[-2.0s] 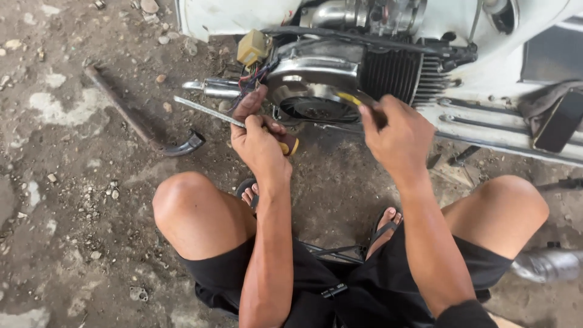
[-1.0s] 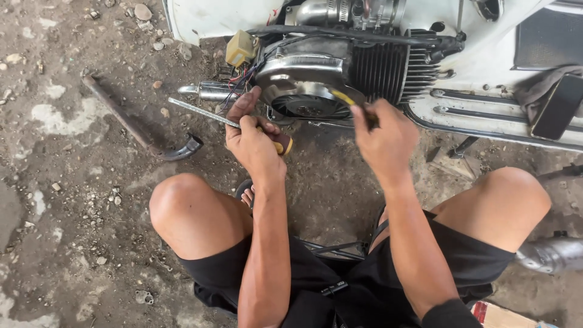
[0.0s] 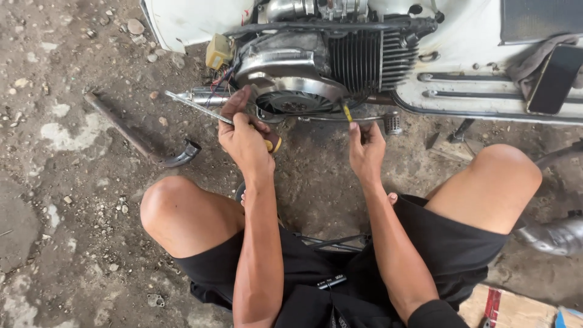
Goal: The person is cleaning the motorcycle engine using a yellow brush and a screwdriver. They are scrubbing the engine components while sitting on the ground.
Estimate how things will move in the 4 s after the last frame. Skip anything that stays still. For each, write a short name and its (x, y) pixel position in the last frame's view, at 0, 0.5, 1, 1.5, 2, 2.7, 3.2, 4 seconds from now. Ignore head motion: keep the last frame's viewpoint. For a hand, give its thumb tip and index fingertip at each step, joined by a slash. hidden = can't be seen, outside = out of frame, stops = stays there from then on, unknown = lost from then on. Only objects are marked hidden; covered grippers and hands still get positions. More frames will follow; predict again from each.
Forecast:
yellow-handled wire brush: (350, 118) (344, 110) (351, 108) (343, 106) (349, 106) (351, 118) (344, 117) (325, 106)
long screwdriver with maroon and yellow handle: (225, 119) (237, 116) (244, 112) (246, 112) (245, 112) (199, 129) (186, 135) (185, 136)
left hand: (243, 115)/(241, 88) (255, 114)/(255, 87) (264, 113)/(261, 82) (265, 111)/(261, 81) (264, 114)/(260, 83) (215, 121)/(213, 104) (198, 124)/(197, 110) (194, 124)/(193, 112)
right hand: (358, 125)/(354, 133) (349, 115)/(350, 123) (359, 115)/(357, 123) (348, 111)/(350, 121) (354, 112)/(354, 121) (358, 126)/(355, 135) (350, 124)/(351, 117) (331, 113)/(335, 116)

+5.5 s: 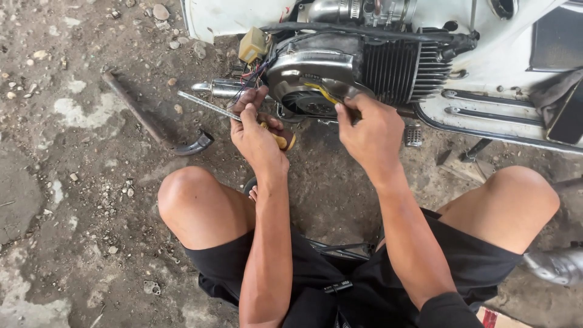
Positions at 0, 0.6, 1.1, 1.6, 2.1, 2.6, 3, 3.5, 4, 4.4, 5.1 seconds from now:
yellow-handled wire brush: (334, 99) (352, 106) (353, 101) (337, 93) (352, 95) (337, 94) (340, 96) (354, 100) (335, 96) (336, 97) (345, 101)
long screwdriver with maroon and yellow handle: (237, 118) (250, 114) (259, 111) (258, 110) (256, 112) (258, 112) stops
left hand: (249, 107)/(253, 96) (262, 105)/(267, 95) (270, 101)/(276, 88) (269, 101)/(275, 85) (267, 102)/(272, 86) (268, 101)/(274, 86) (271, 103)/(275, 87) (269, 104)/(274, 88) (268, 103)/(273, 87) stops
right hand: (340, 107)/(345, 107) (360, 114)/(364, 114) (362, 106)/(372, 111) (340, 98)/(353, 104) (362, 100)/(372, 109) (343, 95)/(353, 104) (344, 99)/(355, 108) (363, 104)/(372, 115) (343, 101)/(351, 110) (342, 102)/(351, 109) (350, 106)/(359, 116)

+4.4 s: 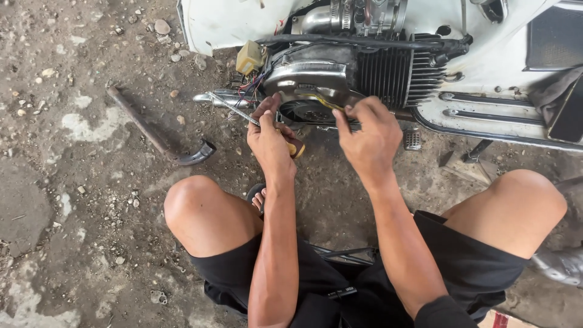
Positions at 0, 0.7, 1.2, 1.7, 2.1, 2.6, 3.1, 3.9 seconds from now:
yellow-handled wire brush: (331, 106) (339, 109) (332, 108) (344, 109) (341, 109) stops
long screwdriver with maroon and yellow handle: (255, 122) (257, 122) (256, 123) (256, 123) (256, 123) (209, 64) (217, 56) (220, 60)
left hand: (265, 112)/(271, 97) (266, 112)/(270, 95) (266, 114)/(269, 97) (265, 114)/(269, 99) (265, 114)/(271, 99) (242, 39)/(234, 57) (254, 50)/(240, 61) (242, 42)/(251, 57)
right hand: (337, 110)/(346, 118) (344, 115)/(354, 123) (337, 112)/(347, 121) (349, 114)/(359, 122) (346, 113)/(356, 120) (343, 113)/(357, 122) (342, 111)/(355, 121) (347, 113)/(358, 120)

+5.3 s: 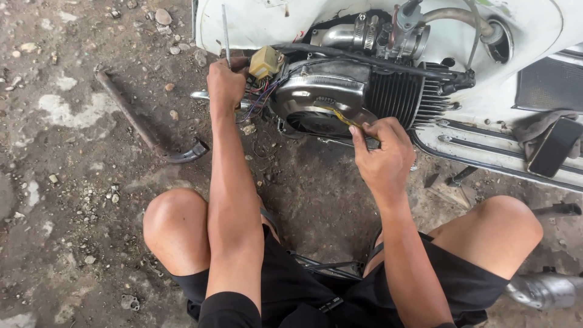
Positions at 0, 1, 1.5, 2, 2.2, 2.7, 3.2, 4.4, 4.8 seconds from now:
yellow-handled wire brush: (348, 121) (363, 127) (357, 126) (352, 124) (363, 127) (360, 128) (360, 128) (351, 124) (350, 123)
long screwdriver with maroon and yellow handle: (229, 64) (259, 86) (276, 114) (280, 118) (279, 116) (284, 116) (285, 115) (292, 118) (294, 117)
left hand: (247, 76)/(248, 63) (285, 77)/(294, 89) (293, 110)/(302, 111) (300, 112)/(299, 105) (296, 112)/(297, 106) (298, 108)/(306, 109) (297, 106)/(310, 109) (309, 107)/(314, 118) (312, 102)/(315, 109)
right hand: (354, 127)/(365, 135) (369, 135)/(379, 144) (359, 134)/(369, 142) (355, 130)/(365, 139) (370, 136)/(379, 147) (367, 138)/(375, 147) (367, 136)/(374, 146) (356, 132)/(366, 139) (355, 131)/(365, 137)

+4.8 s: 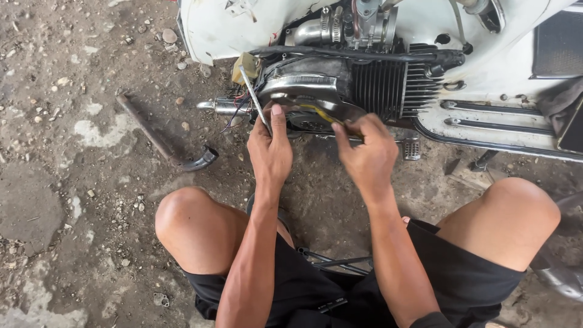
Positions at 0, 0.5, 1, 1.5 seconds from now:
yellow-handled wire brush: (330, 118) (349, 124) (390, 139) (348, 156)
long screwdriver with maroon and yellow handle: (263, 120) (254, 114) (354, 171) (285, 134)
left hand: (274, 104)/(286, 109) (252, 118)/(278, 115) (358, 173)/(355, 182) (295, 135)/(301, 148)
right hand: (337, 126)/(347, 131) (355, 131)/(368, 137) (380, 148)/(376, 154) (352, 162)/(355, 161)

